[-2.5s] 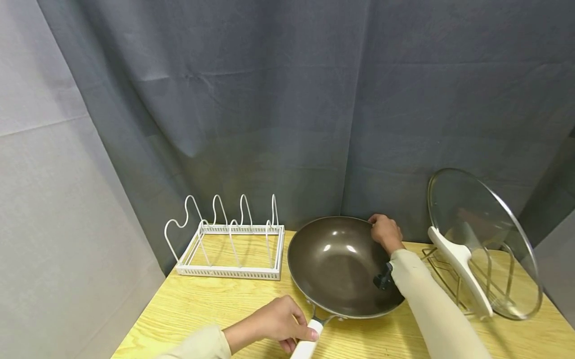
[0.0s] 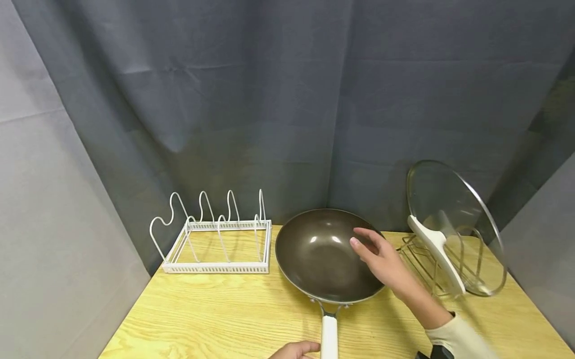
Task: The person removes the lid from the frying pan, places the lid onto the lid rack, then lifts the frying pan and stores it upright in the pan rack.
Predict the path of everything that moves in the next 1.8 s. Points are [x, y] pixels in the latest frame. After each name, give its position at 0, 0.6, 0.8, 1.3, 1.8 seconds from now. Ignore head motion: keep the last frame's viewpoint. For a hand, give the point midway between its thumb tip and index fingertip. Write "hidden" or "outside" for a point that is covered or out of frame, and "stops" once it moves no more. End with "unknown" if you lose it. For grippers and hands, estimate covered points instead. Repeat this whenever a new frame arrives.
right hand: [359, 233] [355, 279] [356, 287] [356, 311] [337, 309]

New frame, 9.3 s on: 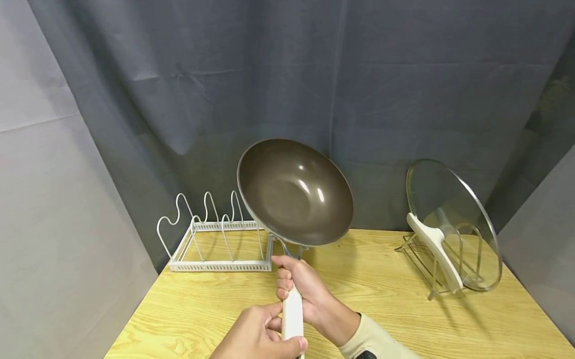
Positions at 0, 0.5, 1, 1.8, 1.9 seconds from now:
white frying pan with dark interior: [295, 192] [285, 183] [274, 174] [255, 166] [254, 165]
left hand: [311, 323] [306, 317] [299, 316] [285, 313] [284, 313]
right hand: [288, 262] [280, 255] [273, 250] [258, 245] [257, 245]

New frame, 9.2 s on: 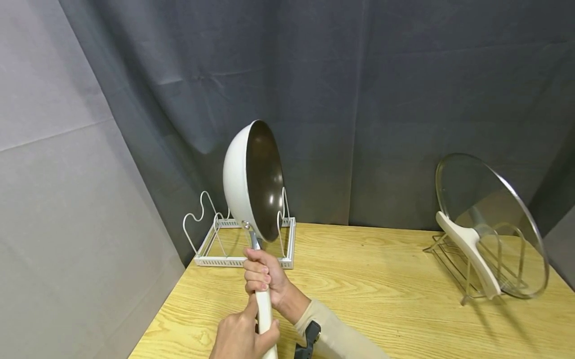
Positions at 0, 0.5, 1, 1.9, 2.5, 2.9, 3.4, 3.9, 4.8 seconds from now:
white frying pan with dark interior: [253, 182] [255, 183] [257, 186] [258, 190] [258, 193] [260, 195] [261, 198] [262, 200] [263, 205]
left hand: [280, 311] [281, 312] [284, 314] [285, 315] [286, 315] [288, 316] [289, 318] stops
right hand: [262, 253] [264, 254] [266, 256] [269, 258] [270, 261] [272, 263] [274, 265] [275, 267] [276, 274]

